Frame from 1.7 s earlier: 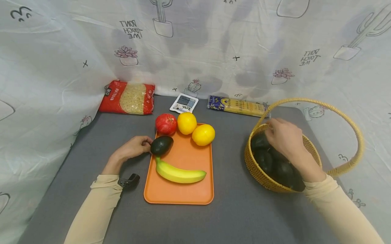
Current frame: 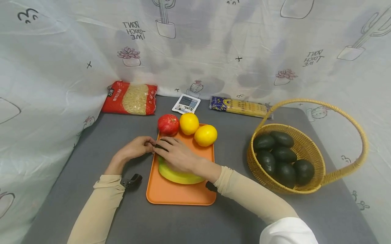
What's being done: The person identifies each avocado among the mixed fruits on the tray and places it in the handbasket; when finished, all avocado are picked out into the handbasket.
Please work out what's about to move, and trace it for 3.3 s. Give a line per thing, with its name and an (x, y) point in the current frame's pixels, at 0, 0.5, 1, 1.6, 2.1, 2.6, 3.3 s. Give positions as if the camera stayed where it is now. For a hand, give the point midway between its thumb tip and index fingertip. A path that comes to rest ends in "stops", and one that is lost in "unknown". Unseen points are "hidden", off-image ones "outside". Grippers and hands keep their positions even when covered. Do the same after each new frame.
dark green avocado: (163, 146) (169, 149) (181, 144) (232, 135) (263, 141) (263, 145) (262, 147)
right hand: (155, 154) (160, 154) (174, 147) (227, 136) (261, 138) (264, 145) (259, 152)

